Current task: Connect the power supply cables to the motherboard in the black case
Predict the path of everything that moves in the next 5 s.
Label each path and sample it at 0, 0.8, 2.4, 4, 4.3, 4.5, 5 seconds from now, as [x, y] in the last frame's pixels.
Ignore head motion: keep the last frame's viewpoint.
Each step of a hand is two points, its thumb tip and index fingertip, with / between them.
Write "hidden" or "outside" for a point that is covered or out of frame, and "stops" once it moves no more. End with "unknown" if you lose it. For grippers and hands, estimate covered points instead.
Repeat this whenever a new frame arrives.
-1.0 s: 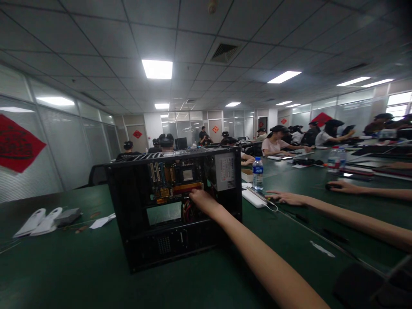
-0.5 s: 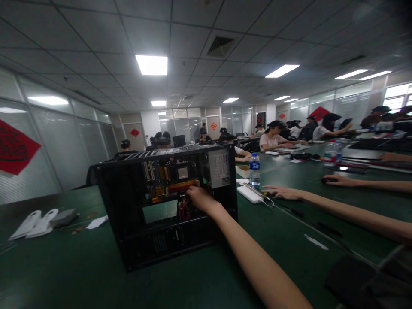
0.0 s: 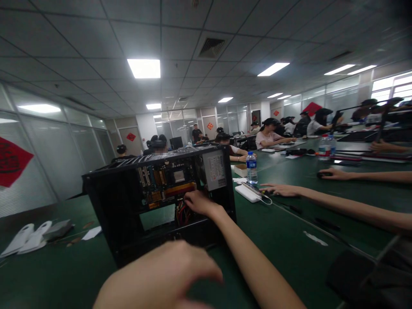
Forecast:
bundle of multicolored power cables: [183, 211] [187, 203] [187, 211] [188, 214] [188, 215] [188, 217] [189, 220]
right hand: [186, 201]/[185, 204] [188, 204]/[183, 201] [184, 197]/[184, 204] [191, 230]/[192, 229] unknown

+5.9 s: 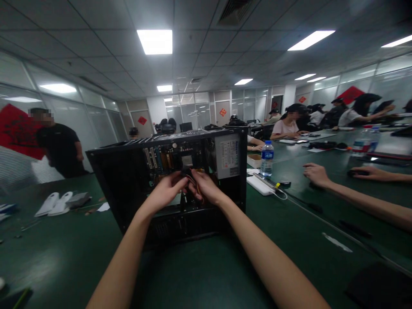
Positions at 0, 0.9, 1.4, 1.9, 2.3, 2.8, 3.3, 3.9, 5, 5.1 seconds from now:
bundle of multicolored power cables: [190, 186] [187, 196] [192, 193] [185, 191] [185, 193] [190, 197] [188, 206] [196, 197] stops
left hand: [189, 181]/[191, 177] [180, 194]/[182, 165] [172, 191]/[169, 164] [178, 190]/[177, 165] [175, 190]/[178, 169] [182, 198]/[184, 169] [174, 198]/[176, 173] [185, 185]/[186, 188] [191, 184]/[192, 195] [191, 186]/[191, 198]
right hand: [191, 169]/[188, 183] [169, 183]/[179, 193] [185, 166]/[191, 183] [176, 171]/[183, 188] [176, 169]/[191, 187] [179, 170]/[182, 193] [179, 193]/[166, 192] [189, 176]/[184, 172] [196, 173]/[192, 167] [195, 174]/[192, 169]

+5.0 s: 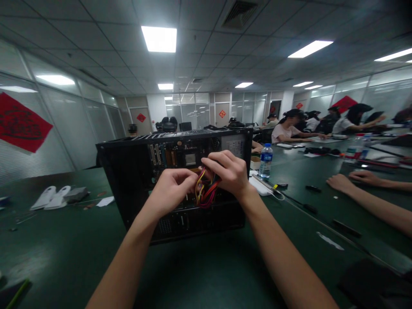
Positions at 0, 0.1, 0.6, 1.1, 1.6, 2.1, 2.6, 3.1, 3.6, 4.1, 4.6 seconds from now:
bundle of multicolored power cables: [205, 190] [205, 191] [201, 193] [193, 188] [199, 189] [198, 184] [195, 186] [200, 189] [202, 183] [199, 180] [196, 181]
left hand: [201, 179]/[200, 189] [200, 181]/[200, 192] [199, 184]/[194, 197] [188, 181]/[189, 181] [196, 189]/[195, 191] [189, 179]/[191, 176] [194, 179]/[193, 177] [186, 169]/[185, 174] [203, 170]/[198, 172] [207, 178]/[196, 172] [192, 171]/[188, 171]
right hand: [204, 169]/[200, 163] [203, 170]/[200, 165] [196, 174]/[194, 168] [196, 172]/[199, 172] [196, 177]/[198, 171] [202, 170]/[204, 167] [197, 171]/[201, 171] [194, 178]/[197, 157] [197, 168]/[194, 157] [205, 164]/[194, 156] [202, 161]/[195, 158]

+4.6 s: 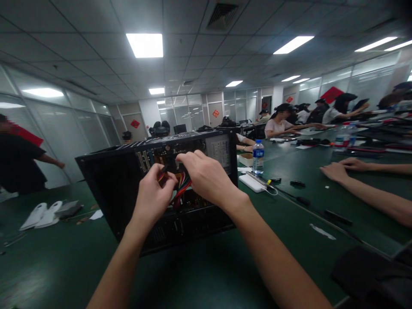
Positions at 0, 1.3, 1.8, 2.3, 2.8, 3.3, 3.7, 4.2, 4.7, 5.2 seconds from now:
bundle of multicolored power cables: [181, 187] [177, 196] [180, 194] [183, 195] [180, 198] [184, 196] stops
left hand: [177, 178]/[172, 178] [172, 186]/[170, 180] [175, 184]/[173, 177] [172, 186]/[174, 175] [174, 183]/[179, 180] [174, 187]/[180, 183] [175, 189]/[177, 187] [178, 189]/[181, 189] stops
right hand: [185, 167]/[179, 164] [180, 176]/[167, 170] [185, 173]/[174, 165] [183, 174]/[177, 160] [181, 177]/[180, 172] [191, 180]/[189, 181] [196, 186]/[191, 185] [194, 188]/[190, 187] [194, 192]/[190, 191] [193, 192]/[190, 191]

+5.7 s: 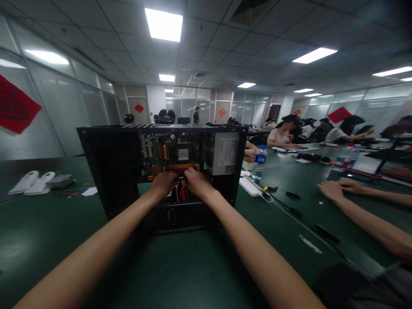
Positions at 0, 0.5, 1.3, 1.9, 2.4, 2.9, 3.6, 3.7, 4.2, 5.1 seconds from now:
open black computer case: [167, 179] [167, 179] [167, 179] [167, 179] [167, 179] [167, 179] [167, 179] [167, 179] [164, 189] [166, 188]
left hand: [177, 181]/[178, 181] [176, 182]/[176, 181] [175, 182]/[180, 183] [177, 180]/[180, 182] [178, 180]/[181, 182] [177, 180]/[179, 183] [169, 178]/[169, 183] [164, 182]/[162, 189] [151, 213]/[145, 213] [146, 217]/[148, 209]
right hand: [191, 180]/[186, 178] [185, 180]/[183, 179] [182, 177]/[182, 178] [188, 181]/[186, 179] [190, 179]/[188, 178] [191, 178]/[189, 179] [190, 180]/[188, 181] [192, 181]/[190, 182] [196, 208]/[204, 204] [225, 191]/[226, 185]

